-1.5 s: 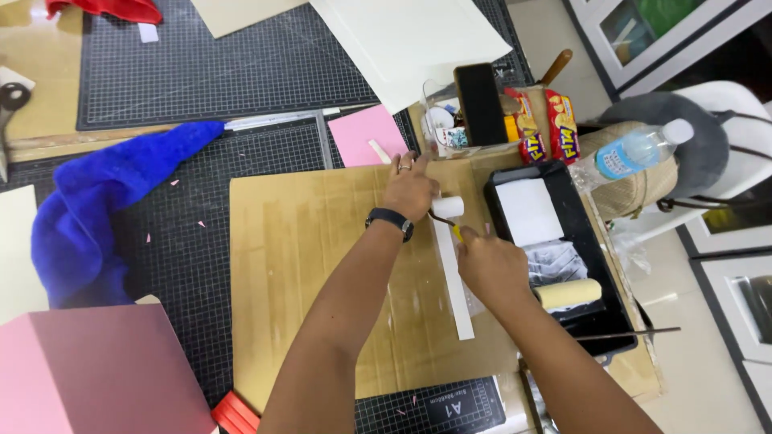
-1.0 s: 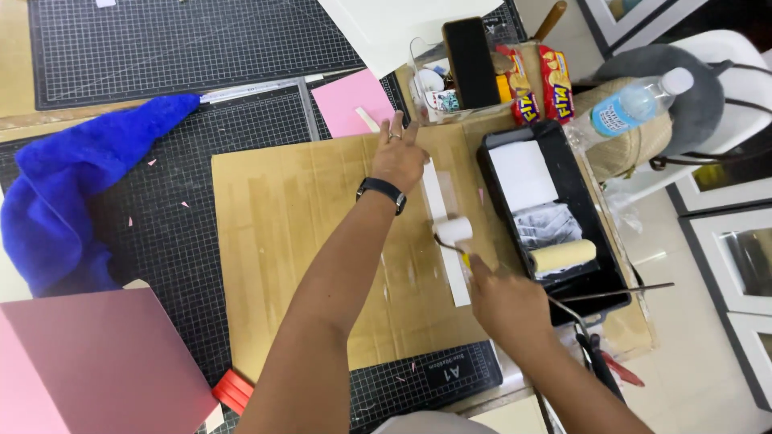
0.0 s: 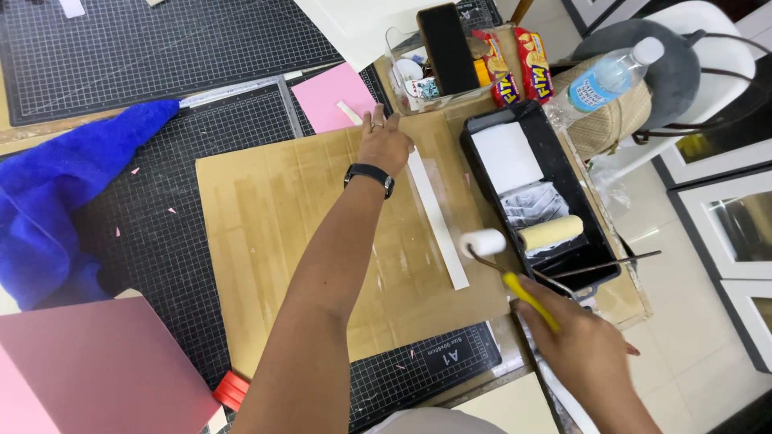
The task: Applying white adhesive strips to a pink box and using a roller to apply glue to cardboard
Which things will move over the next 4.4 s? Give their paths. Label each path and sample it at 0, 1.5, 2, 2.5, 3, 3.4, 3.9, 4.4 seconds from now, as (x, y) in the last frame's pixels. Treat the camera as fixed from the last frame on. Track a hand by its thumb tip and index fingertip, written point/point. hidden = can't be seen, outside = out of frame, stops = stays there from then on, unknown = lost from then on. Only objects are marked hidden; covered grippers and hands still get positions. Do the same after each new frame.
small glue roller with yellow handle: (509, 278) (454, 242) (480, 291) (591, 251) (576, 231) stops
white paper strip: (438, 217) (438, 217) (438, 217) (438, 217) (438, 217) (438, 220) (447, 217) outside
left hand: (404, 145)/(413, 154) (414, 140)/(405, 135) (405, 141)/(397, 157) (396, 145)/(409, 154) (388, 146)/(413, 131) (397, 145)/(413, 137) (431, 144)/(448, 116) (620, 183)/(671, 154)
right hand: (522, 307)/(520, 276) (464, 263)/(459, 246) (496, 314)/(489, 288) (607, 284)/(607, 255) (593, 257)/(590, 227) (578, 255)/(586, 223) (549, 280)/(548, 259) (527, 250)/(471, 258)

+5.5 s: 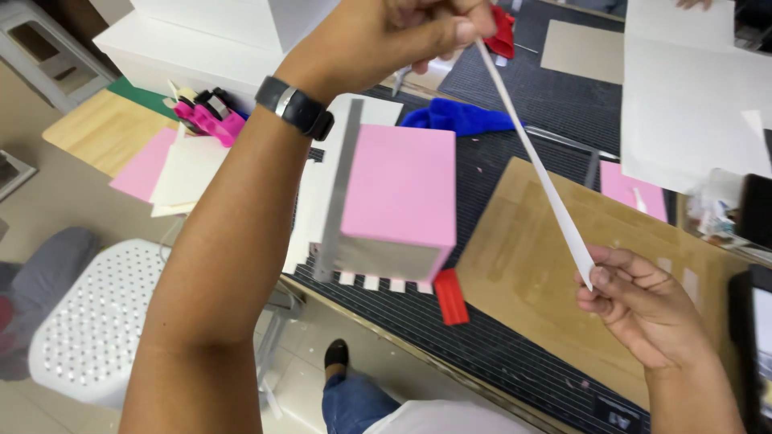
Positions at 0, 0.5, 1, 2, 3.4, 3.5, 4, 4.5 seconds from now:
white paper strip: (538, 166) (360, 108) (366, 158) (366, 176) (369, 180) stops
left hand: (478, 33)/(489, 36) (338, 15)/outside (380, 79)/(382, 79) (389, 113)/(385, 113) stops
right hand: (601, 283)/(589, 253) (445, 256)/(451, 232) (387, 270)/(386, 271) (367, 254)/(361, 264) (364, 252)/(359, 257) stops

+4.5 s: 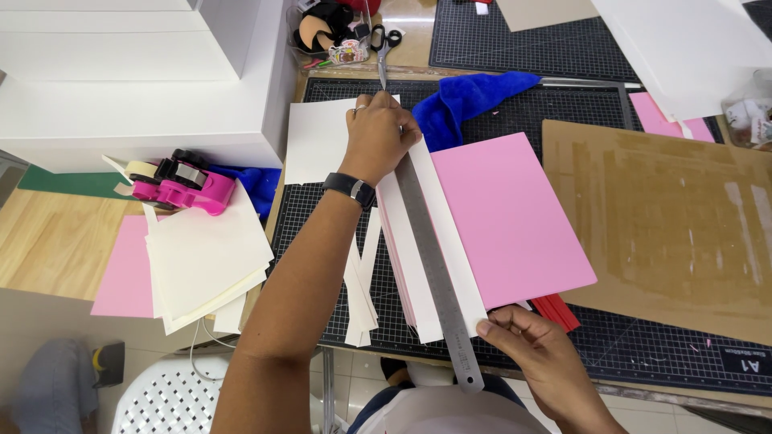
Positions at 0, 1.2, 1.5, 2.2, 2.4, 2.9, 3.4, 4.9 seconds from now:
steel ruler: (433, 253) (433, 253) (433, 253) (433, 253) (433, 253) (428, 258) (635, 146) hidden
red plastic squeegee: (556, 311) (556, 311) (556, 311) (556, 311) (556, 311) (556, 311) (556, 311) (552, 296)
left hand: (417, 134)/(417, 136) (414, 133)/(416, 137) (415, 134)/(415, 137) (413, 133)/(413, 137) (415, 128)/(416, 129) (372, 115)/(376, 94) (410, 206)/(425, 167) (455, 318)/(460, 246)
right hand: (481, 325)/(480, 338) (480, 327)/(480, 338) (480, 327)/(480, 338) (481, 328)/(480, 334) (484, 333)/(483, 337) (461, 372)/(454, 382) (641, 304)/(636, 293) (536, 297)/(561, 283)

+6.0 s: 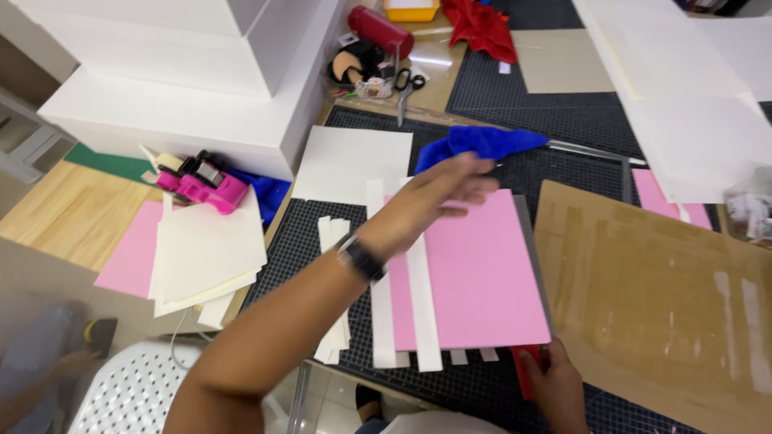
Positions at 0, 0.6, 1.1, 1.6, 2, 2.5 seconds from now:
red plastic squeegee: (527, 368) (581, 357) (636, 345) (432, 290) (407, 223) (407, 213)
blue cloth: (473, 145) (487, 144) (482, 139) (443, 145) stops
left hand: (463, 158)/(492, 163) (546, 129)/(535, 137) (471, 109)/(471, 117) (422, 182)/(401, 186) (380, 395)/(393, 321) (380, 374)/(384, 311)

